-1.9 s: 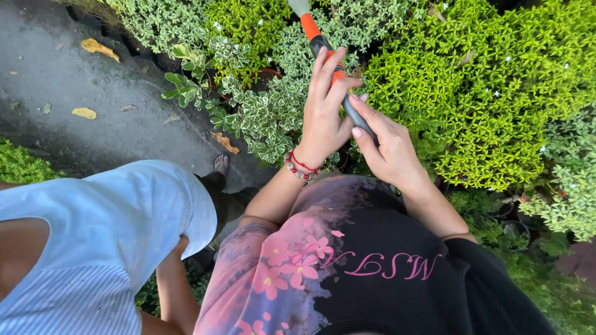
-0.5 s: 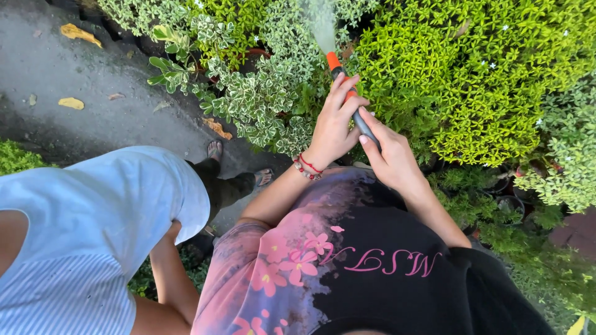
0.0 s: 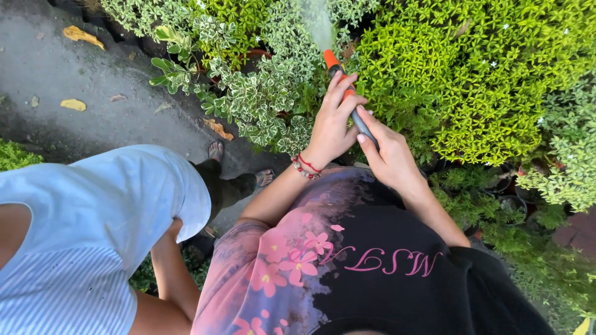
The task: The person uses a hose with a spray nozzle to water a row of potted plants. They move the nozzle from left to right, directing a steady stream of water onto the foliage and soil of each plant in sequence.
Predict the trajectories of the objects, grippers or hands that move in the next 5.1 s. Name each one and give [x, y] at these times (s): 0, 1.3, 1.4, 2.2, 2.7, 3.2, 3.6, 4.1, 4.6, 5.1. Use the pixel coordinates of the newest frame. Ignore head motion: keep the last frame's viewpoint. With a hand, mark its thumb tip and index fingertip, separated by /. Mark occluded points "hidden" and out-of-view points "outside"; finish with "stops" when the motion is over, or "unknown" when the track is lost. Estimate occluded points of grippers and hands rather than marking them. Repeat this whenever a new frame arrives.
garden hose with orange spray nozzle: [348, 93] [311, 84] [310, 83] [314, 78] [355, 61] [361, 60] [361, 56] [361, 54] [338, 53] [327, 50]
left hand: [371, 113]/[365, 102] [334, 99]/[333, 90] [335, 98]/[333, 89] [338, 93]/[336, 83] [375, 87]/[376, 77] [380, 86]/[382, 75] [379, 82]/[382, 70] [378, 80]/[383, 69] [359, 77]/[364, 64] [354, 72]/[353, 60]
right hand: [362, 136]/[359, 106] [334, 129]/[327, 100] [334, 128]/[327, 99] [337, 123]/[331, 92] [365, 121]/[368, 87] [372, 119]/[375, 84] [371, 116]/[375, 80] [371, 113]/[375, 78] [358, 111]/[357, 77] [349, 108]/[348, 74]

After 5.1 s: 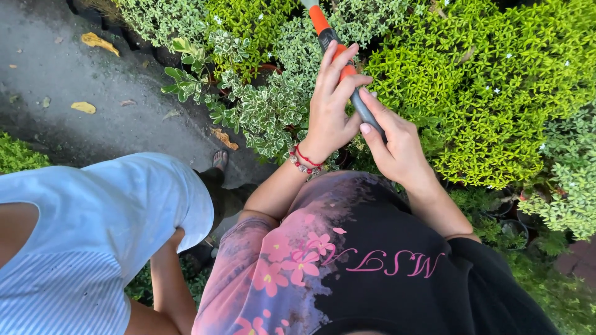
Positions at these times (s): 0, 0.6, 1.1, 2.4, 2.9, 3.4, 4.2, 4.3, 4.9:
garden hose with orange spray nozzle: [346, 71] [347, 73] [346, 77] [315, 96] [329, 92] [377, 77] [372, 82] [370, 88] [370, 107]
left hand: [371, 93]/[370, 81] [369, 94]/[369, 85] [369, 96]/[369, 88] [337, 111]/[340, 99] [349, 111]/[353, 98] [394, 104]/[398, 91] [390, 105]/[392, 92] [384, 109]/[389, 97] [391, 130]/[387, 118]
right hand: [364, 126]/[365, 93] [365, 129]/[365, 97] [364, 132]/[364, 100] [344, 140]/[335, 112] [353, 139]/[346, 109] [385, 135]/[389, 102] [382, 134]/[386, 101] [381, 136]/[382, 105] [380, 149]/[380, 120]

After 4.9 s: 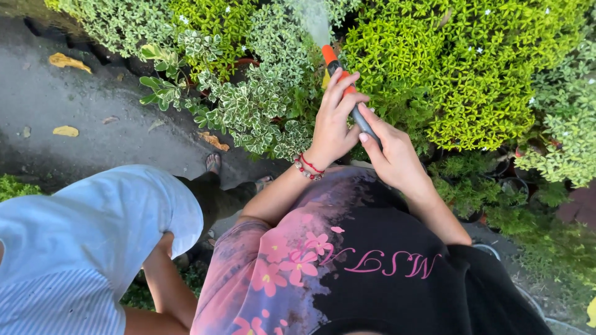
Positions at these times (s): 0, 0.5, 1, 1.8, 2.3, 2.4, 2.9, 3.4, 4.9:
garden hose with orange spray nozzle: [348, 90] [380, 104] [409, 116] [438, 131] [444, 135] [446, 136] [445, 145] [416, 168] [465, 158]
left hand: [373, 111]/[367, 99] [392, 115]/[398, 99] [414, 126]/[425, 114] [440, 140]/[452, 127] [449, 144]/[459, 133] [451, 145]/[460, 135] [446, 152]/[457, 142] [417, 173]/[426, 161] [458, 168]/[474, 164]
right hand: [364, 132]/[360, 102] [395, 150]/[393, 119] [425, 165]/[423, 133] [453, 179]/[453, 147] [461, 184]/[460, 153] [462, 186]/[461, 155] [464, 193]/[459, 162] [440, 205]/[430, 178] [471, 207]/[477, 176]

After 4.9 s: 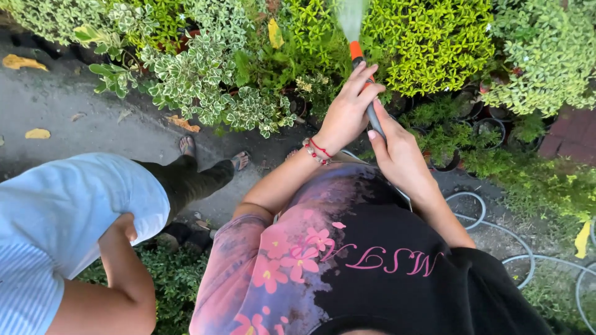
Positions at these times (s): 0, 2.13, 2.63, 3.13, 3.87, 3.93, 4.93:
garden hose with orange spray nozzle: [367, 86] [236, 131] [235, 126] [238, 129] [241, 132] [241, 132] [242, 146]
left hand: [370, 99]/[381, 91] [242, 139]/[242, 135] [241, 133]/[242, 130] [244, 137]/[244, 134] [243, 139]/[244, 136] [243, 139]/[244, 137] [252, 152]/[252, 148]

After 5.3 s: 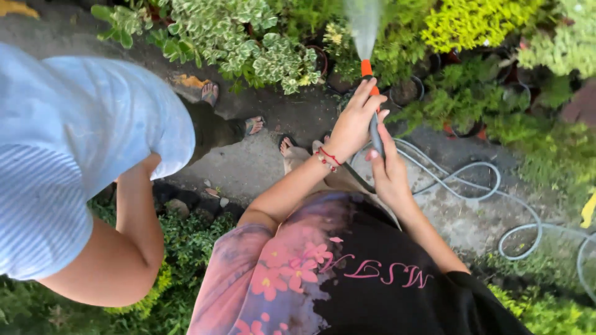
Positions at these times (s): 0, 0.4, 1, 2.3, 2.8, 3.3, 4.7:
garden hose with orange spray nozzle: [372, 98] [411, 111] [419, 70] outside [505, 6] [539, 16] [501, 95]
left hand: [388, 111]/[385, 98] [421, 132]/[423, 110] [430, 94]/[432, 77] [452, 38]/[464, 17] [498, 50]/[510, 30] [535, 54]/[538, 39] [478, 116]/[510, 102]
right hand: [376, 154]/[381, 126] [416, 161]/[422, 134] [413, 128]/[427, 96] [420, 65]/[450, 31] [468, 77]/[498, 44] [505, 85]/[537, 51] [497, 137]/[513, 113]

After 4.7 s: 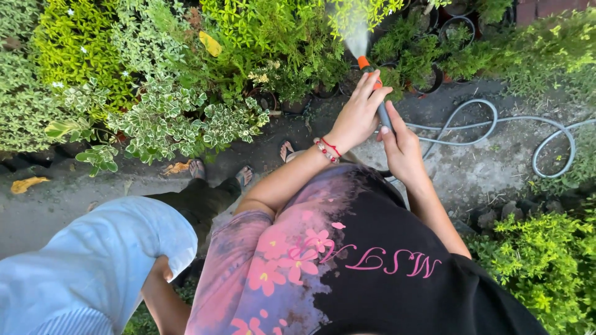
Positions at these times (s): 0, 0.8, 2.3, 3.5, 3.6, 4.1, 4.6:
garden hose with orange spray nozzle: [376, 89] [390, 68] [447, 13] outside outside outside outside
left hand: [376, 110]/[391, 88] [399, 92]/[407, 73] [446, 39]/[473, 15] outside outside outside outside
right hand: [388, 129]/[390, 103] [402, 121]/[407, 90] [457, 96]/[472, 48] [312, 11]/outside [296, 10]/outside [266, 6]/outside outside

